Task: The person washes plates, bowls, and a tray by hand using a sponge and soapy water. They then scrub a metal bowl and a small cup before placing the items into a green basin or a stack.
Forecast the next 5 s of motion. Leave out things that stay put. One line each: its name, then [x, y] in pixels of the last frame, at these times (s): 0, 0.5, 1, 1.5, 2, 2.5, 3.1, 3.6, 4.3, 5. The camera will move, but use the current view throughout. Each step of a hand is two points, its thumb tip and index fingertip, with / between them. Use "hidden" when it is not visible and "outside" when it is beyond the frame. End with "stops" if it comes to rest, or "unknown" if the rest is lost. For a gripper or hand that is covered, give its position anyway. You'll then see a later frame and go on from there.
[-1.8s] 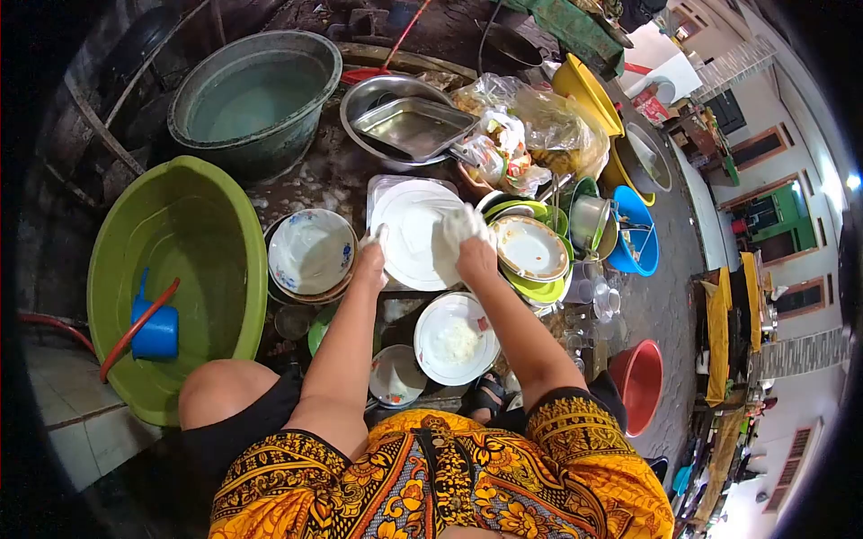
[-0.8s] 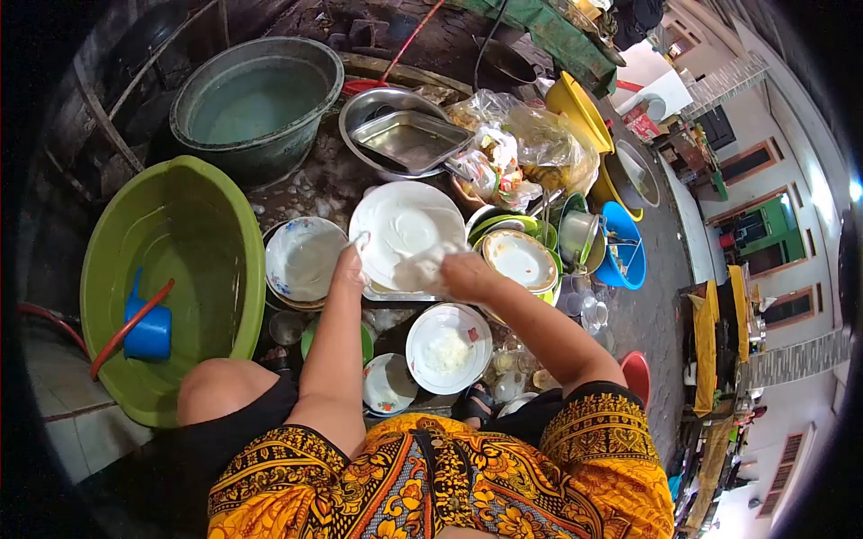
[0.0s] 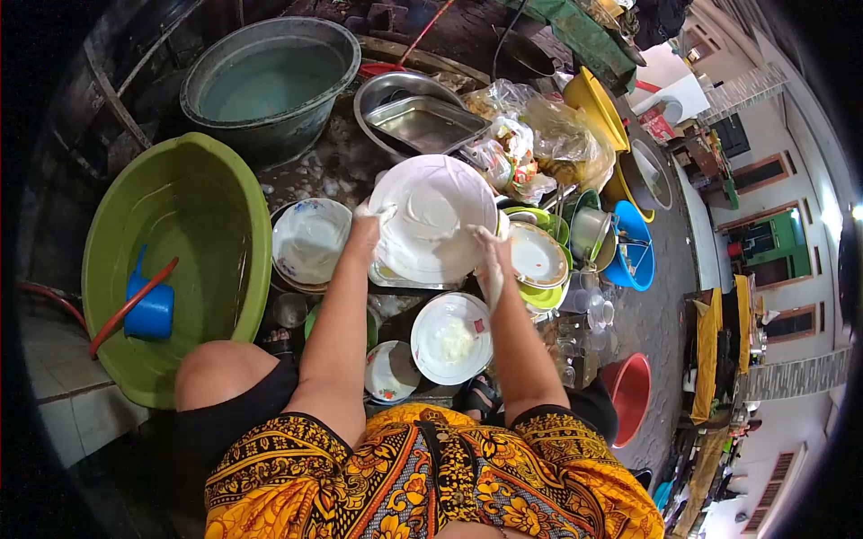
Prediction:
plain white bowl: [433, 220] [438, 216] [427, 207] [456, 230] [493, 244] [493, 238] [470, 227] [484, 240] [501, 222] [368, 200]
soapy yellow sponge: [488, 253] [484, 255] [467, 236] [497, 254] [475, 240] [455, 245] [448, 258] [450, 258] [518, 242] [574, 229]
left hand: [398, 208]/[396, 201] [403, 216]/[403, 201] [384, 209]/[390, 210] [415, 215]/[428, 219] [450, 217]/[464, 218] [440, 208]/[455, 211] [418, 206]/[429, 209] [431, 210]/[443, 209] [464, 230]/[469, 222] [340, 217]/[341, 216]
right hand: [476, 232]/[475, 228] [476, 238]/[471, 236] [483, 241]/[488, 241] [495, 271]/[494, 270] [480, 245]/[483, 243] [453, 273]/[456, 269] [454, 275]/[456, 261] [444, 280]/[450, 259] [529, 212]/[510, 202] [585, 214]/[566, 215]

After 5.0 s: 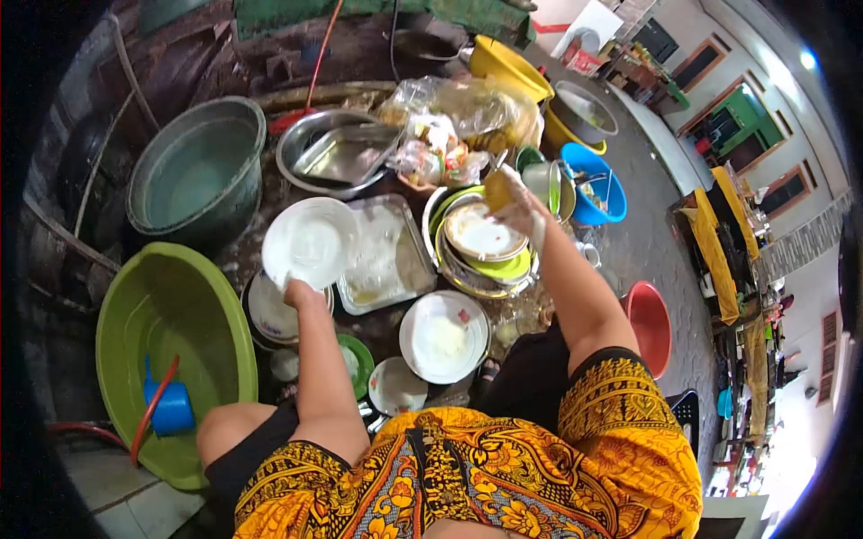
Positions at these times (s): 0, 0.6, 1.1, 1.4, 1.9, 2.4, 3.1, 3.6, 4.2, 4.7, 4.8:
plain white bowl: [311, 244] [281, 285] [284, 290] stops
soapy yellow sponge: [502, 193] [476, 242] [517, 224] [523, 219] [522, 217] [516, 213] [439, 224] [419, 220] [392, 235] [383, 236] [379, 268]
white bowl with orange floral rim: [484, 232] [484, 232] [485, 231] [488, 229] [480, 232] [478, 231] [452, 226] [420, 237] [400, 235] [409, 236] [392, 237]
left hand: [294, 269]/[297, 267] [286, 316]/[292, 320] [293, 314]/[294, 326] [297, 326]/[296, 327] [451, 236]/[451, 235] [458, 235]/[456, 233] [442, 218]/[442, 214] [402, 222]/[401, 208] [366, 228]/[365, 215] [361, 231]/[359, 209] [351, 231]/[350, 216]
right hand: [504, 174]/[491, 183] [488, 253]/[489, 247] [510, 227]/[527, 224] [517, 218]/[527, 222] [509, 222]/[515, 220] [511, 215]/[513, 216] [449, 246]/[444, 239] [428, 240]/[426, 237] [393, 242]/[396, 241] [383, 253]/[387, 245] [383, 278]/[384, 264]

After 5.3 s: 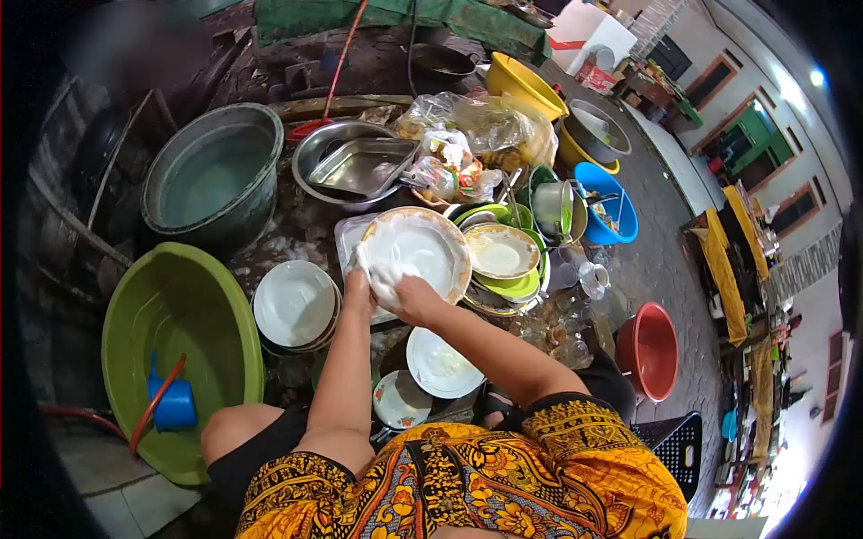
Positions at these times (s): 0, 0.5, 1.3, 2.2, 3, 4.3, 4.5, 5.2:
soapy yellow sponge: [386, 280] [386, 282] hidden [499, 268] [495, 241] [417, 263] [389, 251] [383, 290]
white bowl with orange floral rim: [414, 259] [410, 256] [392, 235] [280, 283] [285, 301] stops
white bowl with orange floral rim: [500, 252] [500, 252] [500, 252] [496, 250] [485, 244] [397, 264] [429, 265] [404, 256]
left hand: [367, 253]/[376, 243] [366, 250]/[369, 241] [362, 244]/[354, 231] [280, 319]/[286, 319] [324, 301]/[344, 298] [358, 266]/[368, 260] [369, 263]/[384, 260] [358, 269]/[369, 269]
right hand: [390, 296]/[386, 272] [391, 296]/[390, 273] [424, 250]/[404, 247] [500, 279]/[505, 268] [499, 255]/[502, 244] [418, 284]/[426, 278] [394, 275]/[399, 271] [402, 312]/[401, 300]

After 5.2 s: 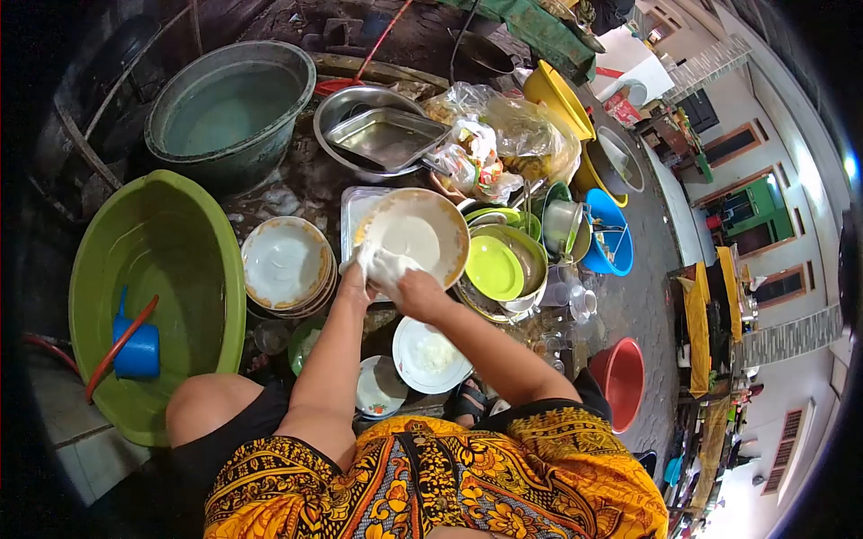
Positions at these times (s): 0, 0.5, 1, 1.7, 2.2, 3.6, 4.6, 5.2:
soapy yellow sponge: [388, 272] [395, 281] [392, 287] [413, 269] [419, 271] [484, 255] [405, 273] [399, 238]
white bowl with orange floral rim: [413, 240] [408, 244] [416, 253] [407, 212] [408, 212] [326, 229] [286, 260] [286, 260]
lime green plastic plate: [494, 267] [494, 267] [494, 267] [494, 267] [494, 267] [507, 266] [413, 265] [418, 249]
left hand: [368, 244]/[377, 246] [369, 236]/[381, 232] [376, 248]/[388, 247] [375, 231]/[375, 221] [370, 223]/[369, 214] [302, 255]/[303, 252] [389, 239]/[404, 248] [375, 234]/[384, 235]
right hand: [403, 299]/[405, 286] [398, 286]/[399, 271] [394, 299]/[406, 288] [412, 255]/[403, 250] [432, 254]/[421, 252] [471, 275]/[480, 263] [417, 290]/[418, 284] [401, 259]/[402, 245]

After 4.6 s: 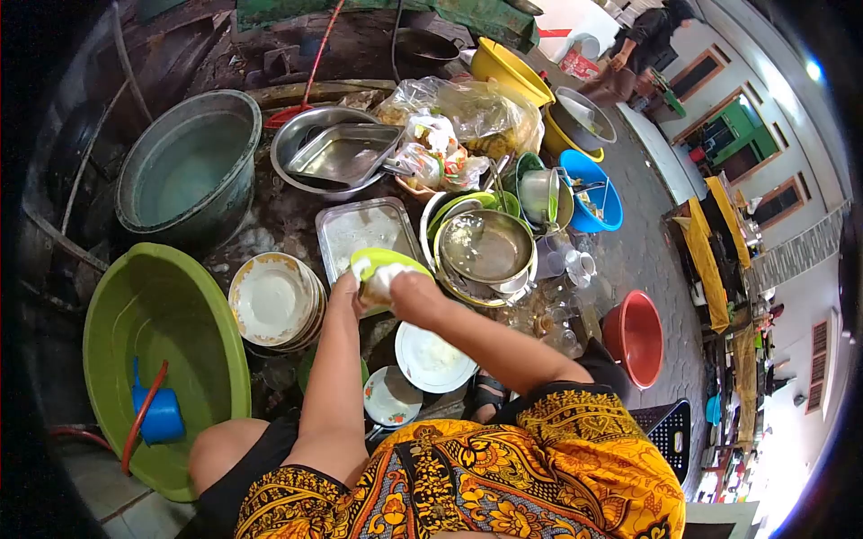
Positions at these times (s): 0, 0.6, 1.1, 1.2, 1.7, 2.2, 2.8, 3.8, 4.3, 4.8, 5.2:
soapy yellow sponge: [383, 283] [370, 250] [399, 231] [370, 260] [388, 259] [407, 228] [468, 230] [524, 268] [522, 261] [525, 229] [549, 217]
lime green plastic plate: [388, 274] [391, 256] [410, 266] [406, 267] [403, 261] [410, 265] [408, 261] [271, 297] [278, 297] [286, 316] [286, 316]
left hand: [361, 254]/[379, 258] [348, 252]/[359, 251] [362, 247]/[377, 246] [357, 250]/[373, 249] [362, 251]/[370, 246] [364, 247]/[377, 246] [366, 255]/[376, 252] [287, 339]/[282, 335] [276, 295]/[260, 291] [456, 262]/[445, 238] [496, 259]/[467, 224]
right hand: [399, 297]/[398, 291] [379, 270]/[377, 256] [396, 259]/[397, 252] [374, 282]/[370, 267] [388, 281]/[389, 272] [403, 259]/[407, 253] [460, 218]/[451, 216] [516, 277]/[509, 268] [512, 273]/[503, 264] [490, 241]/[496, 230] [488, 209]/[494, 204]

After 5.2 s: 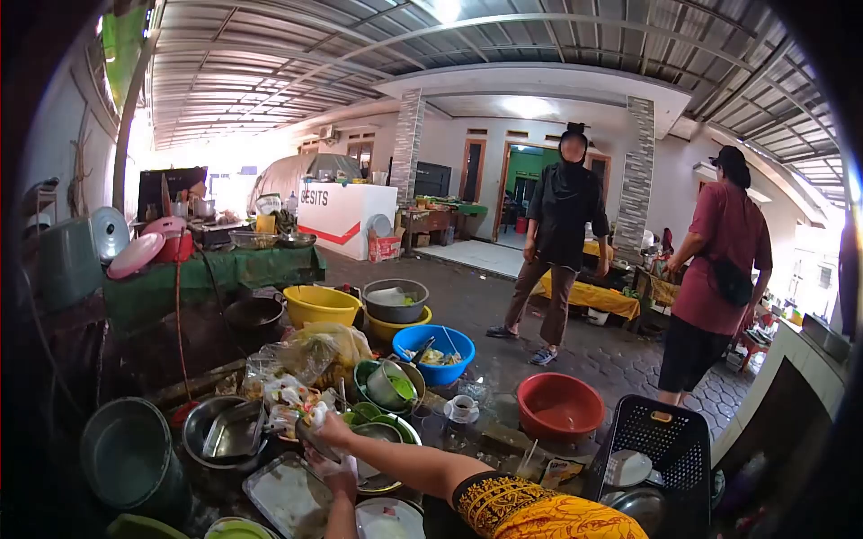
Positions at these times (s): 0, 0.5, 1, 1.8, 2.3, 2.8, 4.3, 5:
soapy yellow sponge: [313, 418] [310, 425] [312, 462] [287, 482] [287, 482] [289, 438] [256, 443] [280, 493]
shallow stainless steel bowl: [321, 443] [319, 448] [298, 441] [282, 458] [303, 454] [318, 462] [327, 465] [270, 460]
left hand: [344, 455]/[310, 444] [286, 438]/[275, 425] [248, 450]/[246, 441] [240, 474]/[238, 463] [255, 466]/[261, 456] [267, 472]/[268, 462] [279, 474]/[275, 467] [242, 483]/[238, 476]
right hand: [314, 429]/[319, 423] [285, 415]/[287, 409] [277, 453]/[289, 434] [329, 299]/[336, 297] [294, 463]/[284, 446] [291, 453]/[290, 442] [283, 444]/[278, 436] [309, 500]/[315, 491]

